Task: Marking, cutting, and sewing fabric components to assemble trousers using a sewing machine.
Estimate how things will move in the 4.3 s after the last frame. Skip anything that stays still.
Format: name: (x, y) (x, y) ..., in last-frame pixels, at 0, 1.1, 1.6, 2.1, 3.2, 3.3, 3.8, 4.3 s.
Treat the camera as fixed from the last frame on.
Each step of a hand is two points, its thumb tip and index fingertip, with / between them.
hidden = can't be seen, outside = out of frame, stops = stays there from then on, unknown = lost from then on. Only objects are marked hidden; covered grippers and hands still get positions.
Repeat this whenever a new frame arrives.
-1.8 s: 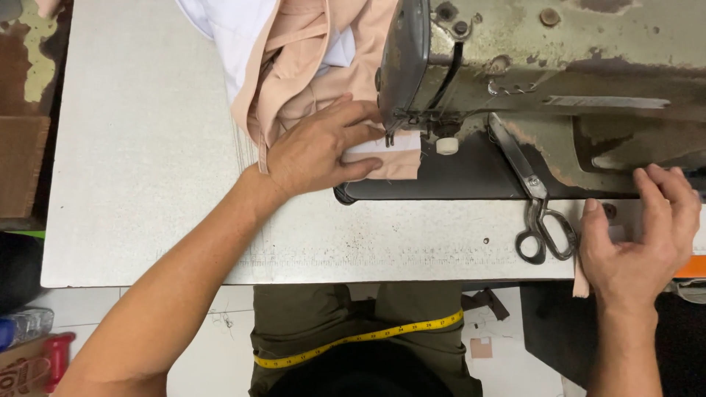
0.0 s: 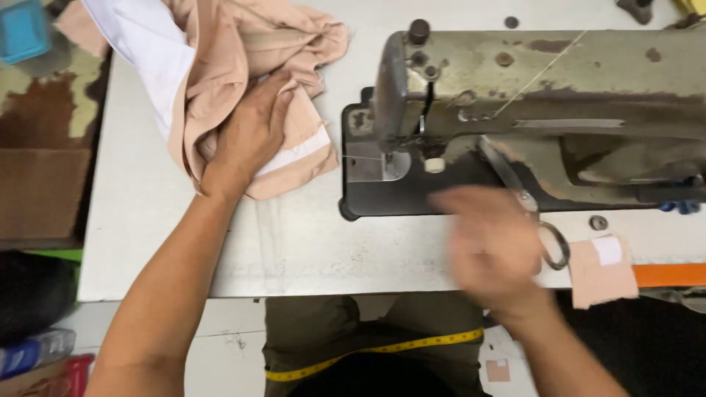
peach trousers with white pockets: (237, 88) (191, 203) (180, 209) (155, 215) (140, 221) (107, 210) (235, 213) (234, 206)
left hand: (290, 94)/(293, 73) (298, 208)/(290, 177) (272, 210)/(264, 202) (216, 200)/(217, 202) outside/(13, 216) outside (354, 163)/(351, 153) (345, 187)/(346, 165)
right hand: (491, 212)/(478, 195) (326, 220)/(341, 167) (356, 197)/(353, 203) (370, 200)/(367, 213) (205, 241)/(188, 234) (182, 273)/(184, 283) (366, 321)/(360, 310) (418, 182)/(432, 194)

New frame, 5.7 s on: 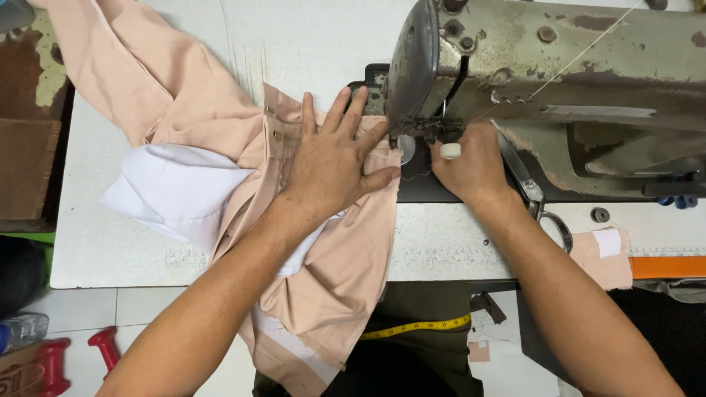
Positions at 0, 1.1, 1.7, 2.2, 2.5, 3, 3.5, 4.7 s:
left hand: (400, 174)/(386, 129) (396, 170)/(384, 122) (395, 167)/(385, 119) (394, 172)/(385, 120) (394, 172)/(383, 122) (393, 170)/(383, 120) (395, 169)/(385, 116) (392, 163)/(386, 161)
right hand: (438, 129)/(452, 158) (440, 146)/(452, 157) (426, 134)/(417, 145) unknown

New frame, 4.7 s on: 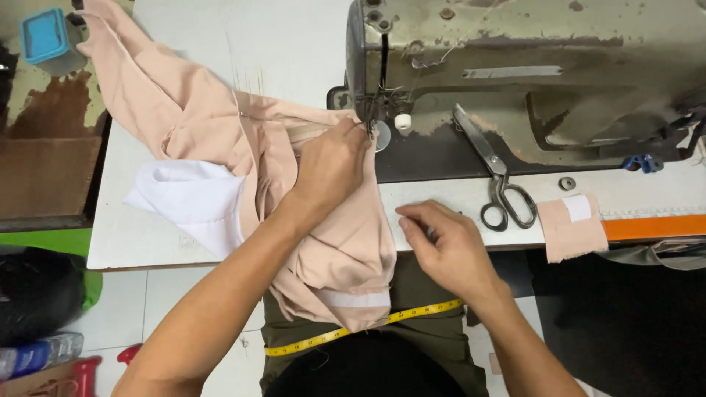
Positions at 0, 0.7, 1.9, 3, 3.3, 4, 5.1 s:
peach trousers with white pockets: (270, 171) (266, 162) (264, 161) (272, 163) (271, 156) (275, 156) (272, 134)
metal tailor's scissors: (496, 167) (477, 164) (533, 155) stops
left hand: (366, 146)/(361, 145) (370, 148)/(370, 151) (377, 211)/(377, 202) (360, 171)/(362, 152) (358, 161)/(360, 143) (322, 211)/(324, 188) (360, 192)/(362, 152)
right hand: (404, 220)/(395, 211) (415, 157)/(419, 148) (366, 218)/(367, 200) (368, 202)/(371, 181) (363, 194)/(367, 170) (389, 242)/(384, 224) (375, 221)/(376, 199)

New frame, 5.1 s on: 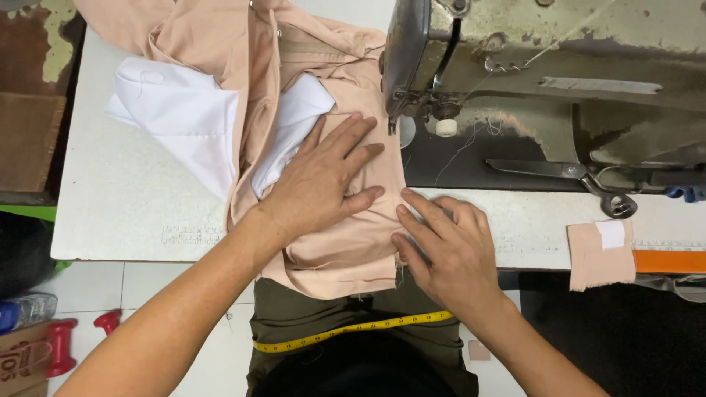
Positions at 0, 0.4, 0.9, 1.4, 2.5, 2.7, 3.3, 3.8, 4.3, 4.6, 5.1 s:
peach trousers with white pockets: (281, 121) (280, 106) (283, 114) (283, 111) (288, 125) (297, 125) (290, 107) (294, 95) (296, 76) (299, 69) (295, 58)
left hand: (378, 198)/(384, 151) (378, 180)/(384, 133) (374, 198)/(379, 169) (373, 185)/(373, 157) (399, 258)/(388, 208) (401, 260)/(386, 193) (397, 230)/(382, 159) (398, 215)/(381, 139) (397, 193)/(382, 117) (399, 191)/(383, 110) (402, 171)/(383, 93)
right hand: (394, 236)/(398, 211) (394, 221)/(397, 195) (399, 226)/(395, 203) (399, 211)/(391, 191) (437, 277)/(406, 256) (431, 276)/(409, 255) (415, 247)/(410, 227) (414, 229)/(409, 206) (414, 214)/(407, 183) (414, 212)/(411, 182) (430, 211)/(431, 179)

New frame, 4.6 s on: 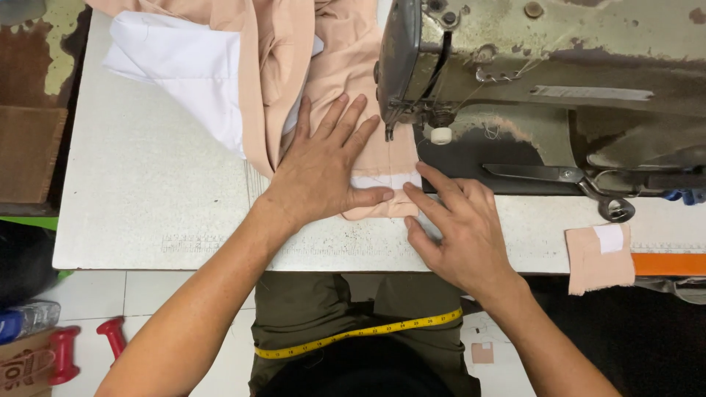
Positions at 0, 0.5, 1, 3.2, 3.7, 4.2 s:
peach trousers with white pockets: (292, 77) (289, 67) (291, 64) (297, 42) (295, 42) (241, 69)
left hand: (394, 196)/(378, 116) (396, 177)/(377, 99) (396, 165)/(377, 88) (390, 148)/(386, 68) (388, 86)/(393, 39) (317, 109)/(309, 70)
right hand: (409, 216)/(405, 187) (424, 215)/(425, 184) (615, 192)/(639, 162) unknown

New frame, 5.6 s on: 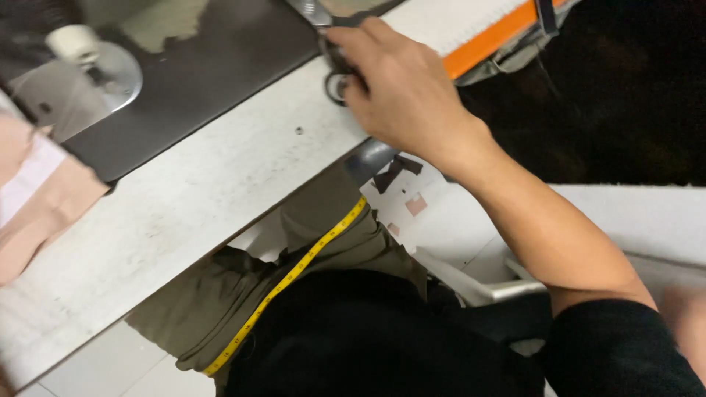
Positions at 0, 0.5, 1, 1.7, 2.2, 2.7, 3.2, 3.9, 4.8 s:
metal tailor's scissors: (320, 17) (327, 7) outside (322, 17) (143, 231) (128, 244) (162, 242) (296, 68) (249, 30)
right hand: (361, 79)/(332, 28) (329, 85)/(328, 32) (362, 64)/(334, 35) (353, 19)/(328, 6) (193, 242)/(172, 203) (192, 277)/(147, 221) (202, 260)/(168, 224) (316, 128)/(289, 89) outside

